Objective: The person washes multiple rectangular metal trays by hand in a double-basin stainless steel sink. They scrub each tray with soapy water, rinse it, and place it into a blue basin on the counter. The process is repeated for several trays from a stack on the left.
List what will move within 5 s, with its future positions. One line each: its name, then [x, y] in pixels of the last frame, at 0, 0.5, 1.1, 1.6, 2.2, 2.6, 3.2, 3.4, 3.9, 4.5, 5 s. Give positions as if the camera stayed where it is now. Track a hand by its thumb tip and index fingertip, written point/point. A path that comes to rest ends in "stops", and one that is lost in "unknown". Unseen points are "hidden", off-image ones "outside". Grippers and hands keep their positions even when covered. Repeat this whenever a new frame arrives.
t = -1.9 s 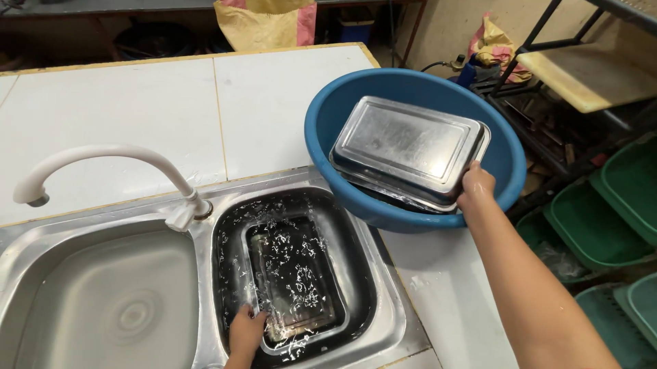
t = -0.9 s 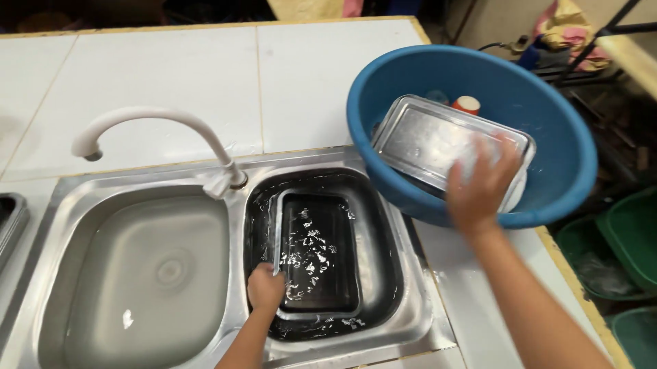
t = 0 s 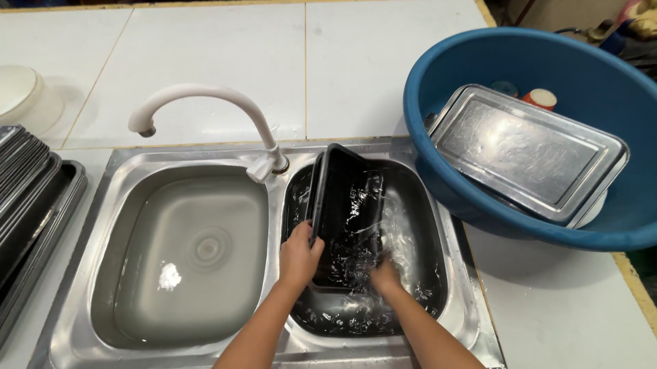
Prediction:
shiny shallow steel tray: [347, 218] [352, 222] [348, 236] [347, 231] [362, 249] [362, 233] [392, 218] [438, 168] [533, 125] [508, 134] [506, 140]
dark tarnished shallow steel tray: hidden hidden hidden hidden hidden [344, 271] [346, 264] [344, 256] [348, 250] stops
left hand: [319, 237]/[311, 227] [314, 248]/[309, 243] [312, 253]/[318, 255] [310, 243]/[313, 250] [300, 245]/[298, 240] [317, 263]/[307, 252] [314, 262]/[308, 257] [316, 266]/[312, 262] [320, 266]/[316, 264] stops
right hand: [370, 269]/[377, 252] [360, 263]/[372, 231] [325, 270]/[324, 238] [333, 306]/[331, 273] [379, 305]/[376, 295] [405, 251]/[408, 249] [485, 231]/[470, 242] [566, 198]/[541, 200] [648, 153]/[617, 150] [561, 151]/[598, 174] [554, 170]/[604, 168]

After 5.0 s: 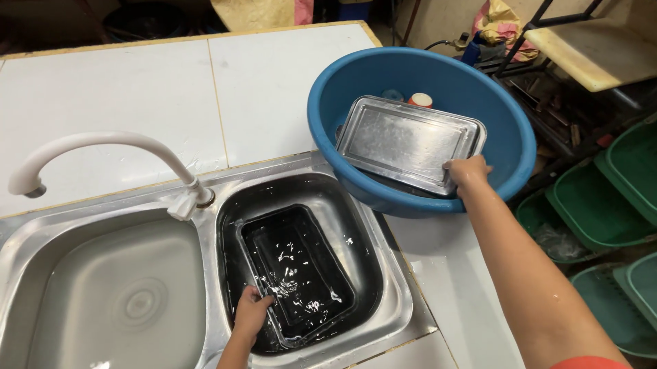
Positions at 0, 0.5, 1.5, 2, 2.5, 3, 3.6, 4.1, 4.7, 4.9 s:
dark tarnished shallow steel tray: [295, 274] [288, 275] [267, 280] [283, 291] [257, 264] [285, 251] [419, 114] [419, 139] [418, 152] [423, 153]
left hand: [272, 298]/[266, 294] [264, 306]/[263, 314] [253, 308]/[246, 311] [253, 301]/[248, 315] [206, 332]/[200, 322] [205, 354]/[192, 329] [208, 344]/[200, 322] [207, 345]/[197, 324] [210, 346]/[196, 332] [208, 349]/[195, 337]
right hand: [445, 163]/[479, 154] [310, 262]/[304, 242] [303, 350]/[303, 322] [314, 335]/[316, 323] [336, 242]/[341, 251] [372, 231]/[364, 246] [503, 151]/[479, 143] [487, 146]/[471, 153] [442, 181]/[466, 175] [439, 179]/[486, 167]

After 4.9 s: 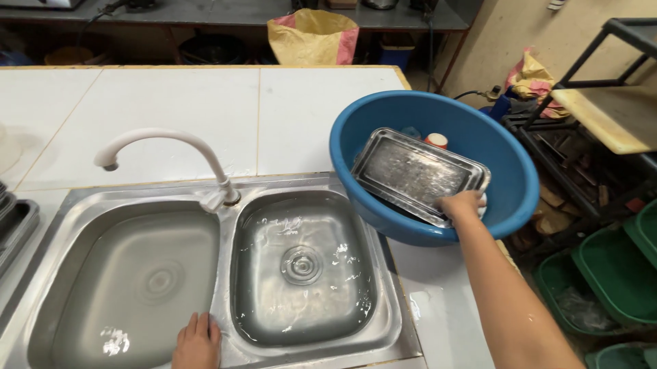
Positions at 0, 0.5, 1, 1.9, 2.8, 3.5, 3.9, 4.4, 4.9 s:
dark tarnished shallow steel tray: [421, 176] [424, 157] stops
left hand: [214, 324]/[205, 312] [192, 322]/[180, 313] outside outside outside outside outside outside outside
right hand: [437, 203]/[482, 197] [354, 230]/[356, 223] [96, 284]/[96, 277] outside outside outside outside outside outside

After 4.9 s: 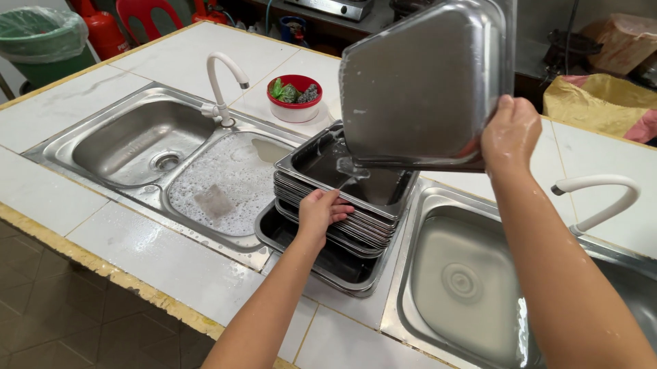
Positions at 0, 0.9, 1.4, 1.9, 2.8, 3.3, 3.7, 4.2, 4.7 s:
deep rectangular steel pan: [426, 87] [515, 245] [489, 284] [464, 295] [456, 297] [457, 296] [459, 298] stops
left hand: [336, 190]/[338, 195] [317, 194]/[318, 200] [317, 199]/[317, 206] [316, 201]/[316, 207] [319, 201]/[320, 207] [314, 200]/[316, 209] [303, 205]/[305, 210] [303, 205]/[304, 213] [307, 203]/[308, 207]
right hand: [509, 95]/[500, 116] [558, 292]/[572, 302] [492, 340]/[517, 342] [464, 367]/[480, 341] outside/[469, 353] [464, 295]/[476, 281] [432, 266]/[444, 253] [432, 250]/[443, 236] [428, 282]/[438, 264]

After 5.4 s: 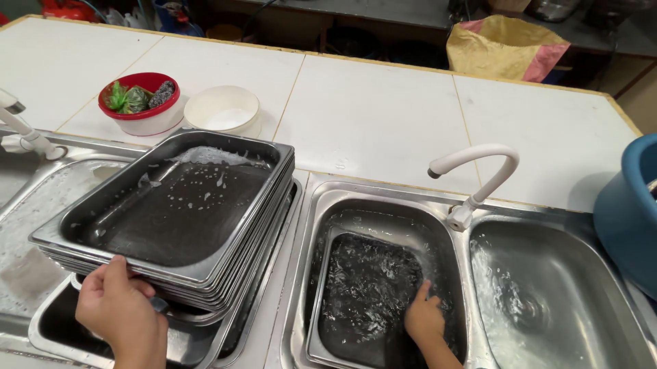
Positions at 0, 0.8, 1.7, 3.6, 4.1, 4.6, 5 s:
deep rectangular steel pan: [370, 299] [387, 298] [387, 289] [628, 316] [576, 319] [574, 308] [574, 308]
deep rectangular steel pan with soap suds: [172, 203] [166, 205] [161, 206] hidden hidden [187, 193] [166, 206]
right hand: [412, 307]/[430, 280] [438, 296]/[449, 278] [440, 279]/[439, 265] outside [626, 315]/[632, 290] [503, 238]/[513, 202] [444, 195]/[440, 153]

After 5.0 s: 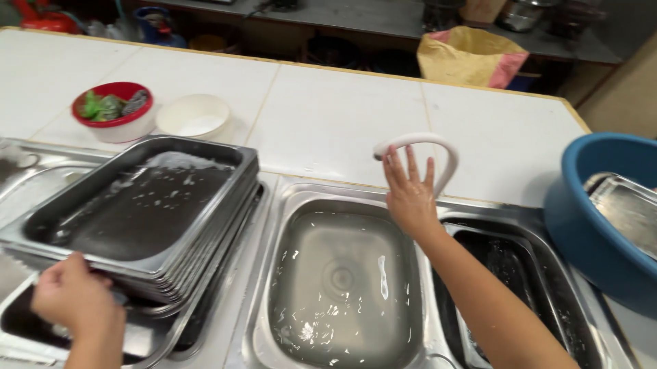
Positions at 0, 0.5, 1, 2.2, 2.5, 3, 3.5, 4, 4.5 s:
deep rectangular steel pan with soap suds: [133, 205] [135, 201] [135, 184] [202, 179] [100, 156] outside outside [276, 118] [395, 272]
left hand: [79, 258]/[78, 262] [84, 251]/[87, 255] [108, 206]/[111, 213] [139, 243]/[150, 233] [83, 220]/[90, 203] [59, 205]/[74, 203] [51, 213]/[73, 204] [258, 214]/[254, 201] [341, 308]/[333, 283]
right hand: [393, 193]/[386, 155] [354, 182]/[367, 145] [225, 192]/[233, 200] [316, 138]/[293, 147] [154, 190]/[159, 176] [37, 130]/[28, 67] [9, 137]/outside [303, 218]/[335, 176] [465, 328]/[476, 280]

